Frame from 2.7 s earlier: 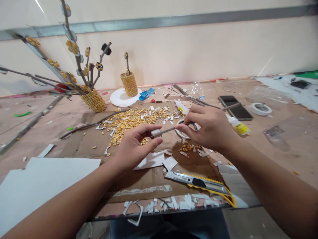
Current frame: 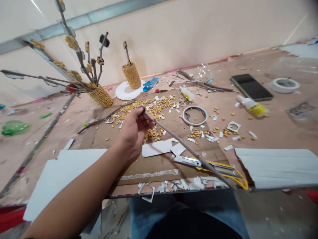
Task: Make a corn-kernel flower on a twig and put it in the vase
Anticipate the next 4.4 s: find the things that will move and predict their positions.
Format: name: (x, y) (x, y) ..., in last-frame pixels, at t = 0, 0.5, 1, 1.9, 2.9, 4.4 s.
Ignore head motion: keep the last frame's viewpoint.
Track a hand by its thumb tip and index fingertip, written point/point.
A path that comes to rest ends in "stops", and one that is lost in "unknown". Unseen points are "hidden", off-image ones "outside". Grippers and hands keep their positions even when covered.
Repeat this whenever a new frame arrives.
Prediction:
long twig with black tip piece: (184, 144) (128, 172) (145, 180) (151, 172) stops
thin white tape roll: (195, 116) (195, 116) (195, 116) (194, 110) (180, 115) (180, 117)
left hand: (144, 109)/(144, 115) (162, 124)/(161, 133) (175, 152)/(175, 153) (171, 144)/(174, 132) (168, 130)/(168, 134) (171, 124)/(168, 131)

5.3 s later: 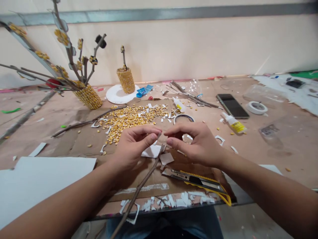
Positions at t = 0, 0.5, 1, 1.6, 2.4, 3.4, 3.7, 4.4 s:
small piece of clear tape: (162, 137) (166, 142) (167, 142) (169, 136) (168, 140) (169, 134) (173, 131) (177, 139)
left hand: (161, 135)/(160, 134) (169, 145)/(168, 143) (169, 147)/(173, 142) (167, 147)/(165, 136) (164, 145)/(166, 135) (164, 146)/(168, 131) (163, 147)/(167, 132) (161, 159)/(156, 160)
right hand: (166, 140)/(164, 140) (169, 144)/(167, 148) (172, 142)/(170, 146) (178, 136)/(176, 140) (175, 143)/(174, 148) (171, 136)/(177, 138) (177, 134)/(177, 138) (181, 139)/(182, 143)

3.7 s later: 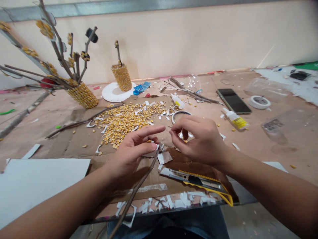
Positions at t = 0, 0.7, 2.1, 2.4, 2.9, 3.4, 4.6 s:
long twig with black tip piece: (135, 190) (134, 193) (132, 193) (132, 193) (133, 192) (132, 193) (112, 214)
small piece of clear tape: (169, 129) (175, 137) (172, 155) (172, 155) hidden hidden hidden
left hand: (159, 147)/(163, 130) (159, 159)/(154, 159) (168, 167)/(173, 166) (171, 165)/(172, 168) (173, 164)/(171, 170) (172, 162)/(171, 167) (170, 170)/(170, 165)
right hand: (174, 132)/(174, 136) (179, 137)/(180, 141) (179, 158)/(181, 159) (179, 159)/(181, 159) (179, 160)/(180, 158) (174, 157)/(178, 156) (164, 116)/(160, 119)

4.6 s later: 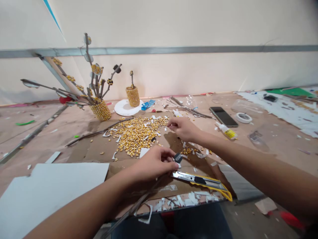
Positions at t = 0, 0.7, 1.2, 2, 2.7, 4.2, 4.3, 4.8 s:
long twig with black tip piece: (141, 199) (148, 190) (149, 191) (146, 194) (150, 190) stops
yellow corn kernel: hidden hidden hidden hidden (180, 142) (182, 151) stops
left hand: (181, 169)/(179, 166) (180, 163)/(178, 160) (182, 164)/(177, 161) (180, 164)/(177, 161) (180, 160)/(176, 154) (184, 162)/(182, 161) (184, 161)/(182, 160) (186, 165)/(182, 165)
right hand: (171, 127)/(167, 129) (160, 132)/(156, 134) (159, 133)/(157, 135) (163, 131)/(160, 134) (180, 143)/(180, 143) (181, 149)/(182, 149) (181, 148)/(181, 149) (181, 159)/(183, 158)

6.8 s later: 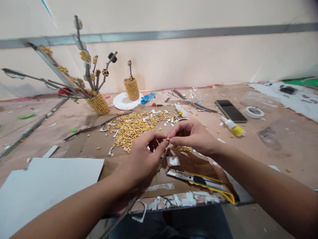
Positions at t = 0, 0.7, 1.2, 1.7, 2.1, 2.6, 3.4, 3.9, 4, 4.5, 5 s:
yellow utility knife: (200, 181) (200, 181) (200, 181) (200, 181) (200, 180) (196, 150) (190, 153) (200, 135) (200, 135) (191, 144) (181, 154)
left hand: (168, 141)/(169, 142) (168, 137)/(167, 143) (173, 139)/(169, 142) (167, 145)/(166, 149) (168, 139)/(164, 142) (168, 136)/(164, 142) (177, 138)/(168, 143) (173, 142)/(167, 146) (173, 141)/(167, 144) (169, 135)/(164, 138) (176, 143)/(169, 145)
right hand: (168, 144)/(171, 141) (169, 139)/(168, 139) (171, 139)/(171, 142) (170, 142)/(167, 145) (185, 172)/(190, 164) (182, 146)/(189, 146) (172, 148)/(173, 148) (179, 122)/(188, 131) (181, 120)/(189, 128) (173, 159)/(179, 155) (176, 142)/(174, 145)

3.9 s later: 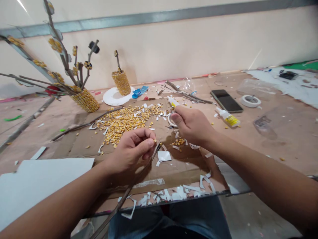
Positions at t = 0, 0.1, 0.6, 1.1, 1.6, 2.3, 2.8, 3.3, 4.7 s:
long twig with black tip piece: (128, 191) (128, 191) (128, 191) (128, 191) (128, 191) (126, 186) (128, 187) (131, 186) (142, 186)
yellow utility knife: (189, 129) (189, 129) (179, 140) (168, 150) stops
yellow corn kernel: (155, 141) (154, 138) (153, 130) (159, 140) hidden hidden (160, 135) stops
left hand: (157, 139)/(153, 143) (158, 138)/(154, 141) (156, 131)/(152, 134) (161, 140)/(156, 142) (158, 147)/(151, 151) (156, 143)/(157, 143) (158, 146)/(161, 146) (159, 146)/(161, 146) (162, 148)/(162, 149)
right hand: (167, 117)/(177, 125) (169, 115)/(178, 122) (161, 156)/(168, 152) (162, 138)/(160, 141) (165, 127)/(168, 126) (167, 134)/(165, 134) (164, 139)/(163, 141) (162, 140)/(163, 140) (158, 145)/(163, 137)

